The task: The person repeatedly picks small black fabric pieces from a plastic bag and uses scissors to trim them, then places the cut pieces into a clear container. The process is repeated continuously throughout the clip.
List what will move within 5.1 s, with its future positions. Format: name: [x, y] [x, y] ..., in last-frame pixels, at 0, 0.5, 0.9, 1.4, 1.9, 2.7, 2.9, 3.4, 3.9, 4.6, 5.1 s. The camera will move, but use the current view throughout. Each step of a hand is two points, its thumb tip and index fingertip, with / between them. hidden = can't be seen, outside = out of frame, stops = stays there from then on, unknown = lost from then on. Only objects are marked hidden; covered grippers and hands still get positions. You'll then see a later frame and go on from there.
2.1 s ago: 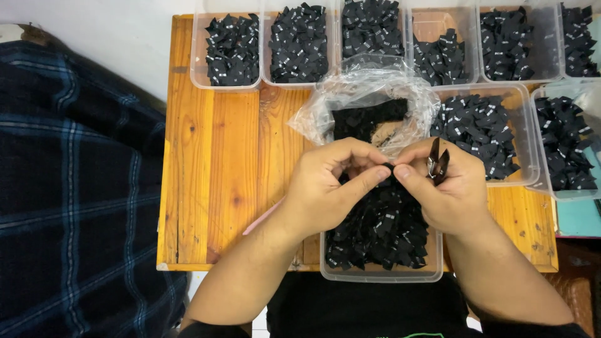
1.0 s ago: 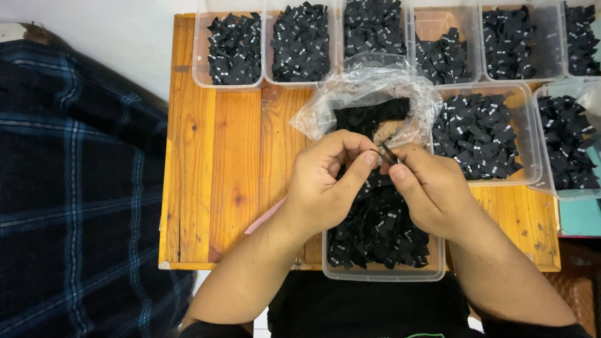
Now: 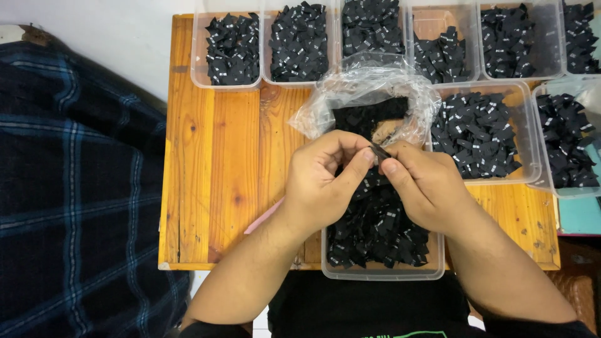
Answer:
black thread snips: [382, 154] [388, 141] [416, 153] [425, 153] [426, 162] [425, 157] [424, 157] [424, 155] [426, 154] [428, 152] [407, 159]
small black fabric label: [369, 147] [368, 141] [374, 142] [386, 158] [383, 160] [384, 159] [385, 160] [385, 160] [387, 161] [389, 160] [367, 146]
left hand: [368, 148]/[373, 150] [367, 140]/[368, 137] [367, 149]/[369, 141] [377, 164]/[387, 166] [376, 159]/[383, 141] [384, 163]/[378, 156] [384, 163]/[378, 151] [384, 162]/[376, 139] [388, 165]/[386, 150] [385, 160]/[388, 156] [362, 145]/[364, 140]
right hand: [389, 159]/[379, 169] [397, 144]/[385, 166] [398, 153]/[388, 151] [390, 158]/[388, 144] [386, 158]/[386, 154] [390, 162]/[390, 154] [389, 162]/[389, 156] [388, 161]/[390, 156] [390, 159]/[390, 158] [394, 156]/[394, 153] [409, 162]/[385, 166]

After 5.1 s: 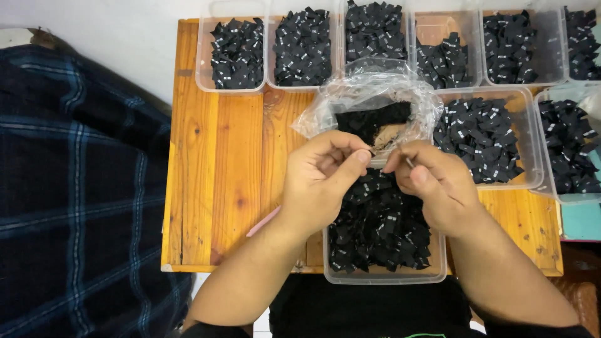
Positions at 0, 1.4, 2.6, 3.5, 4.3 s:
black thread snips: [410, 164] [387, 162] [441, 151] [492, 72] [457, 125]
small black fabric label: [370, 151] [379, 157] [395, 160] hidden hidden
left hand: [365, 150]/[367, 145] [380, 159]/[381, 162] [377, 161]/[382, 147] [387, 172]/[393, 171] [350, 191]/[374, 186]
right hand: [412, 167]/[388, 171] [392, 164]/[389, 179] [408, 154]/[407, 149] [474, 72]/[470, 81] [433, 120]/[416, 102]

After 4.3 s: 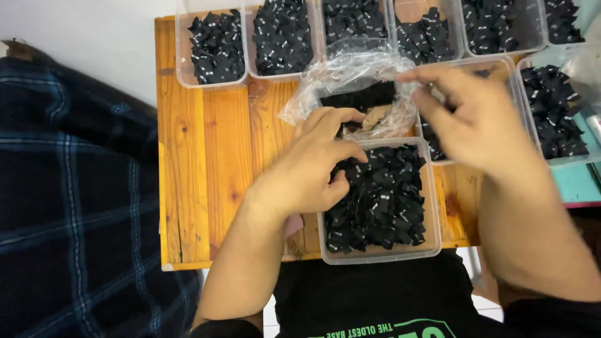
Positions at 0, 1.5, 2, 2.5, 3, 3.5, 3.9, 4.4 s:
black thread snips: [439, 97] [410, 142] [412, 140] [407, 140] [411, 137] [411, 143] [396, 136] [377, 138]
small black fabric label: hidden [365, 141] [370, 143] [368, 144] [367, 142] [366, 139] [356, 129] [355, 123]
left hand: [340, 173]/[363, 165] [363, 144]/[365, 128] [372, 144]/[366, 131] [365, 141]/[359, 128] [356, 129]/[361, 117] [360, 136]/[360, 132] [344, 130]/[352, 135] [343, 128]/[349, 126]
right hand: [415, 94]/[398, 78] [379, 141]/[372, 134] [378, 145]/[375, 138] [376, 145]/[375, 141] [381, 141]/[380, 138] [378, 140]/[375, 138] [398, 148]/[387, 125] [386, 151]/[382, 129]

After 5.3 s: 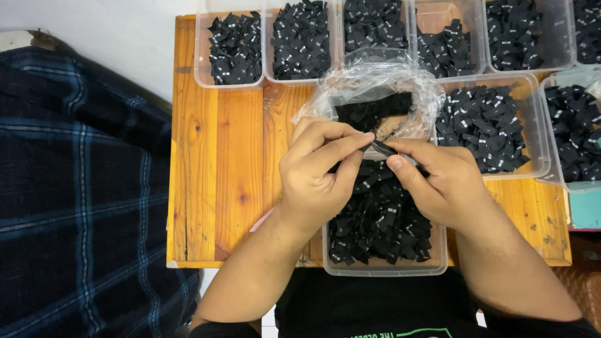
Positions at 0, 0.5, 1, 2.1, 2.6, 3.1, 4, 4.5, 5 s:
black thread snips: [388, 151] [387, 151] [409, 135] [427, 155] [421, 152] [409, 158] [427, 152] stops
small black fabric label: [370, 141] [369, 142] [370, 138] [387, 157] [373, 144] [367, 141] [384, 153] stops
left hand: [357, 138]/[370, 137] [357, 138]/[368, 140] [369, 144]/[366, 139] [384, 157]/[386, 147] [368, 146]/[372, 135] [364, 141]/[370, 124] [384, 150]/[387, 139] [382, 154]/[386, 147] [386, 151]/[392, 139]
right hand: [394, 162]/[389, 143] [393, 160]/[386, 144] [412, 146]/[407, 124] [394, 155]/[394, 149] [393, 156]/[390, 149] [384, 167]/[382, 152] [392, 152]/[395, 146] stops

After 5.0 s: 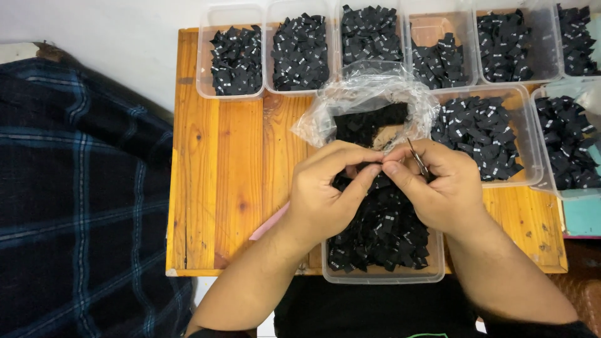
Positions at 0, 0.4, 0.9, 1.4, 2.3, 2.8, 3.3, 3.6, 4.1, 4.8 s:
black thread snips: [420, 163] [423, 161] [388, 162] [384, 166] [381, 162] [384, 154] [416, 163] [423, 158] [436, 149] [412, 157]
small black fabric label: [379, 163] [379, 160] [359, 154] [362, 155] [361, 152] [363, 150] [381, 167] [385, 165] [391, 156] [389, 166]
left hand: [382, 162]/[387, 151] [372, 158]/[376, 157] [360, 154]/[364, 154] [365, 157]/[369, 152] [362, 154]/[366, 150] [364, 153]/[367, 149] [382, 173]/[373, 139] [382, 173]/[375, 141] [373, 163]/[368, 135] [380, 172]/[392, 172]
right hand: [389, 163]/[388, 158] [392, 159]/[393, 153] [392, 167]/[374, 163] [383, 166]/[371, 167] [383, 166]/[374, 167] [389, 156]/[377, 159] [389, 167]/[387, 161] [398, 159]/[395, 159] [409, 153]/[406, 156] [393, 171]/[388, 176]

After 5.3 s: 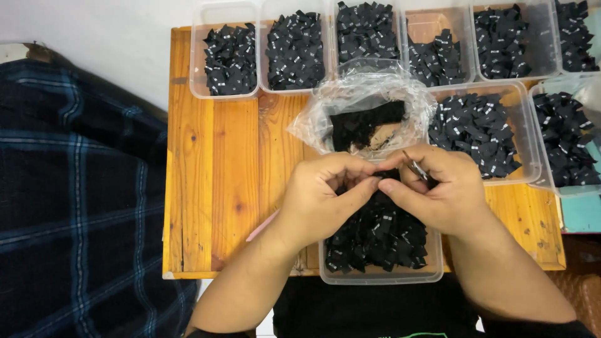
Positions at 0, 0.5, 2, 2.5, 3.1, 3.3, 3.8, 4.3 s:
black thread snips: [419, 171] [424, 163] [375, 179] [377, 180] [383, 184] [383, 185] [386, 186] [383, 190]
small black fabric label: [385, 174] [382, 168] [351, 170] [355, 171] [360, 177] [360, 179] stops
left hand: [376, 183]/[377, 172] [379, 173]/[382, 166] [354, 168]/[355, 172] [357, 172]/[356, 174] [364, 178]/[362, 185] [365, 179]/[364, 186] stops
right hand: [381, 181]/[382, 165] [390, 166]/[389, 160] [376, 180]/[365, 182] [378, 183]/[370, 187] [381, 184]/[374, 188] [382, 188]/[375, 188] stops

